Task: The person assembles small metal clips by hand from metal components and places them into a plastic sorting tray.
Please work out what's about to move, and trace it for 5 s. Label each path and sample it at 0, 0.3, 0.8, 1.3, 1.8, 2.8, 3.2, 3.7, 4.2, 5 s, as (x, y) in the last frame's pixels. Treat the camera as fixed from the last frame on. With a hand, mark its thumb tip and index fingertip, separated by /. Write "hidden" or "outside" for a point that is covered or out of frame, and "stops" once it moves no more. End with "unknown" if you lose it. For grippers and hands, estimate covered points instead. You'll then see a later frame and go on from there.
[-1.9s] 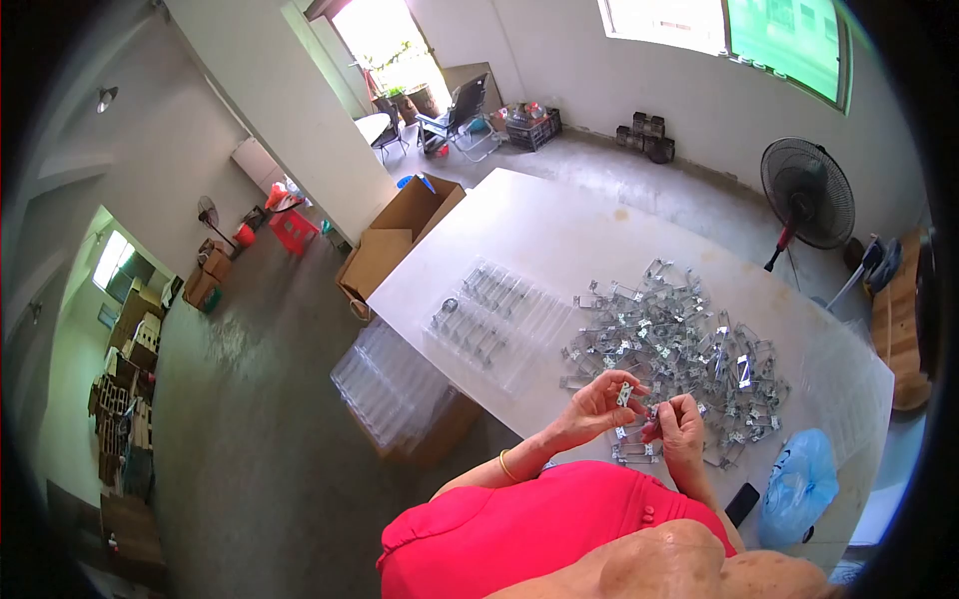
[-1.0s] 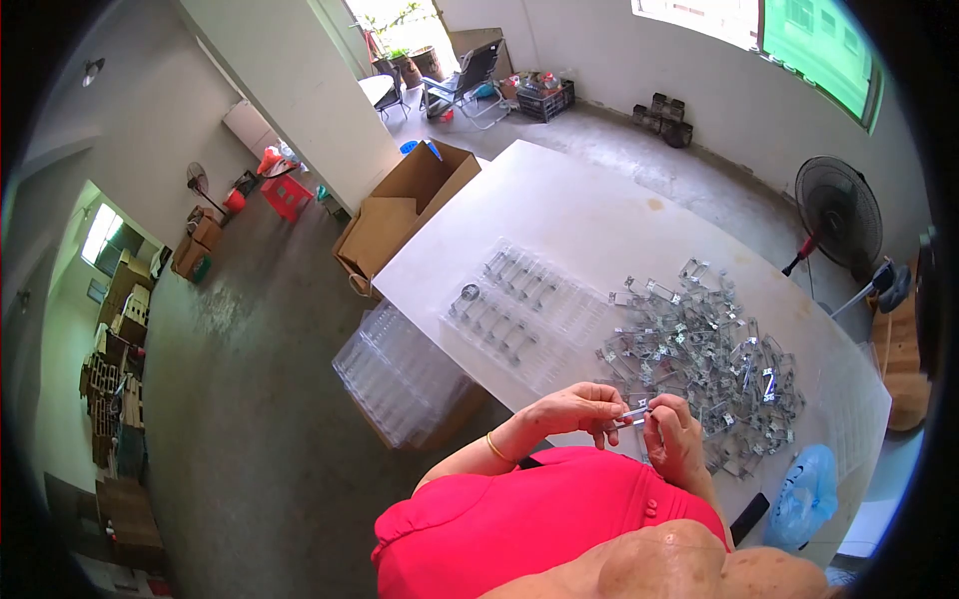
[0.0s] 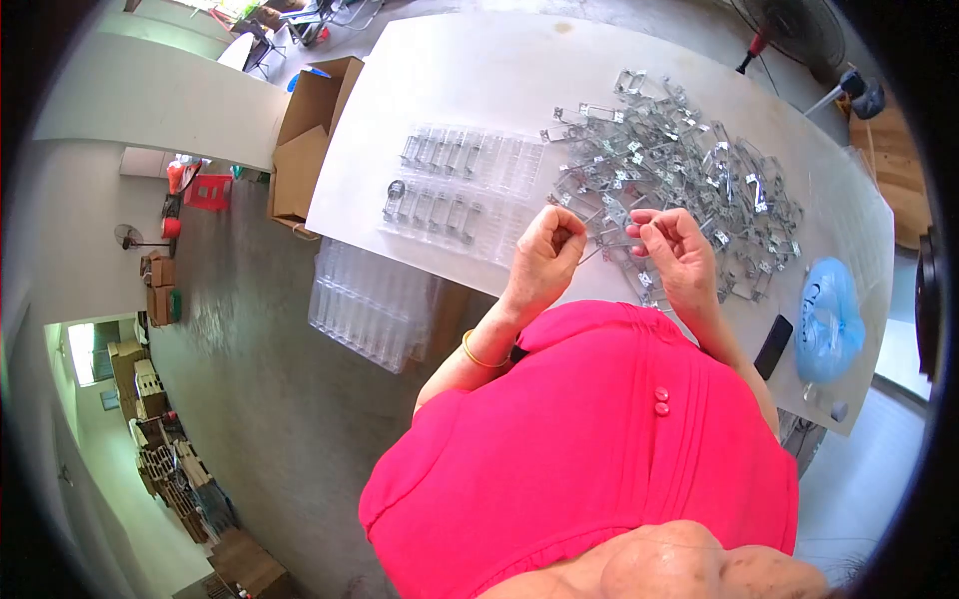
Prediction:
small metal clip: (602, 243) (642, 263) (672, 282) (621, 266) (576, 249) (568, 215) (496, 210) (479, 156) (491, 162) (491, 162)
left hand: (587, 237)/(583, 233) (625, 257)/(623, 249) (674, 302)/(675, 279) (618, 259)/(605, 256) (578, 246)/(560, 250) (545, 233)/(543, 231) (493, 199)/(491, 205) (487, 164)/(484, 168) (488, 169)/(483, 171) (554, 218)/(553, 212)
right hand: (650, 230)/(652, 231) (668, 244)/(675, 246) (679, 267)/(688, 269) (661, 276)/(665, 275) (630, 255)/(638, 257) (596, 204)/(604, 209) (582, 205)/(588, 210) (589, 219)/(596, 224) (589, 230)/(596, 234) (613, 278)/(617, 280)

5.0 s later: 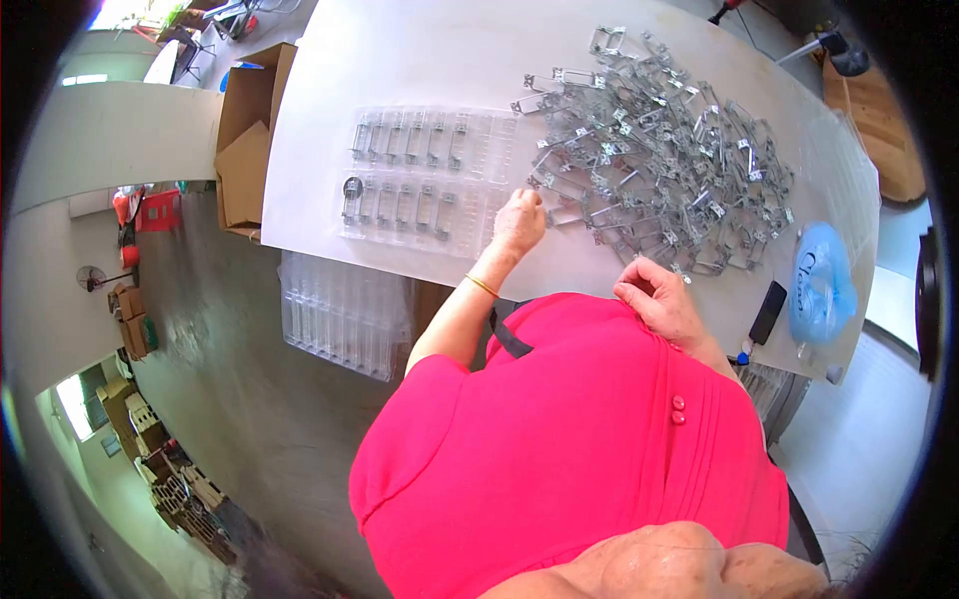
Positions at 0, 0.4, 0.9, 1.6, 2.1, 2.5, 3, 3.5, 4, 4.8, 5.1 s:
small metal clip: hidden hidden (610, 215) (605, 251) (609, 268) (613, 289) (688, 280) (688, 292) (669, 294) (630, 282) (643, 298)
left hand: (540, 206)/(537, 199) (585, 227)/(581, 213) (610, 242)/(616, 229) (615, 232)/(616, 248) (616, 241)/(626, 262) (625, 262)/(633, 284) (689, 301)/(682, 257) (667, 262)/(702, 284) (656, 266)/(689, 291) (636, 300)/(634, 274) (637, 315)/(634, 286)
right hand: (624, 290)/(627, 290) (672, 312)/(674, 311) (700, 325)/(702, 324) (697, 269)/(691, 273) (680, 239)/(678, 237) (675, 247)/(676, 247) (706, 264)/(707, 265) (750, 282)/(743, 270) (709, 293)/(712, 287) (649, 285)/(646, 273) (662, 283)/(664, 280)

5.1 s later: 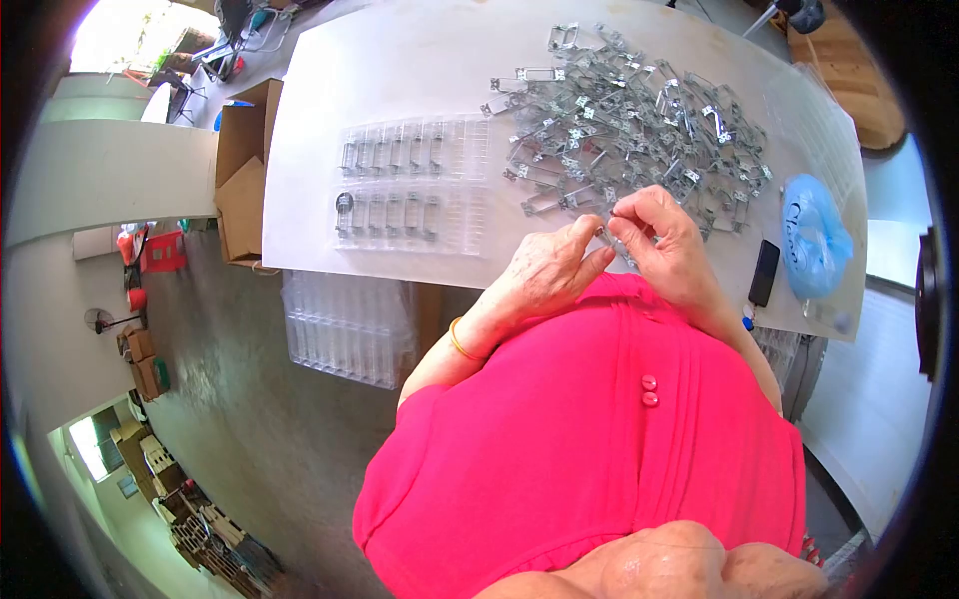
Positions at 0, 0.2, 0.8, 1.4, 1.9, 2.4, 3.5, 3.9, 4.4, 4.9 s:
small metal clip: (608, 240) (633, 249) (661, 245) (671, 282) (628, 290) (545, 228) (647, 237) (673, 259) (638, 253) (578, 203)
left hand: (608, 259)/(601, 234) (616, 248)/(624, 246) (657, 252)/(666, 256) (669, 296)/(657, 289) (634, 307)/(627, 299) (513, 192)/(568, 219) (642, 247)/(642, 249) (668, 244)/(654, 255) (602, 197)/(659, 213) (580, 236)/(601, 175)
right hand: (621, 218)/(623, 215) (666, 194)/(663, 197) (690, 250)/(688, 247) (684, 259)/(675, 273) (658, 227)/(659, 237) (624, 225)/(620, 219) (658, 266)/(646, 210) (698, 235)/(696, 223) (679, 230)/(675, 222) (640, 196)/(623, 198)

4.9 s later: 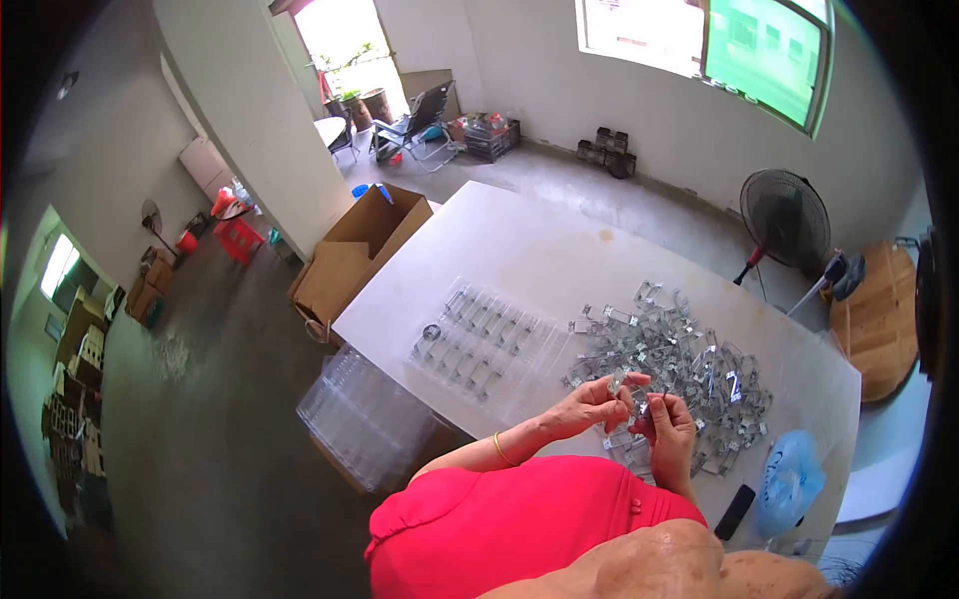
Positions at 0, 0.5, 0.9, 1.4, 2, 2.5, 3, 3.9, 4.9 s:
small metal clip: (626, 392) (588, 393) (617, 412) (663, 432) (706, 455) (721, 459) (719, 456) (665, 422) (635, 443)
left hand: (623, 407)/(645, 380) (582, 354)/(620, 377) (614, 388)/(635, 419) (651, 426)/(652, 444) (698, 462)/(682, 468) (716, 468)/(705, 465) (718, 452)/(710, 461) (659, 408)/(666, 432) (627, 441)/(611, 449)
right hand: (663, 399)/(652, 399) (653, 402)/(657, 385) (651, 419)/(656, 396) (679, 445)/(674, 421) (718, 462)/(703, 449) (731, 460)/(722, 456) (762, 427)/(755, 433) (690, 430)/(684, 420) (657, 436)/(644, 429)

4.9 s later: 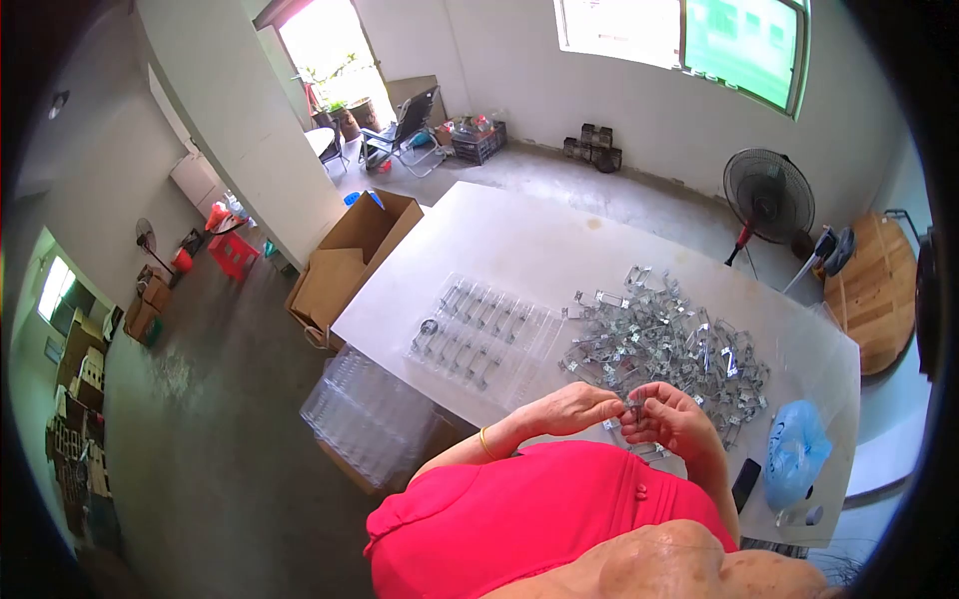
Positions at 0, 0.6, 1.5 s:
small metal clip: (631, 407) (664, 436) (659, 395)
left hand: (621, 404)/(608, 417) (662, 423)/(660, 435) (654, 393)/(652, 395)
right hand: (651, 399)/(638, 394) (699, 387)/(698, 393) (671, 390)/(674, 392)

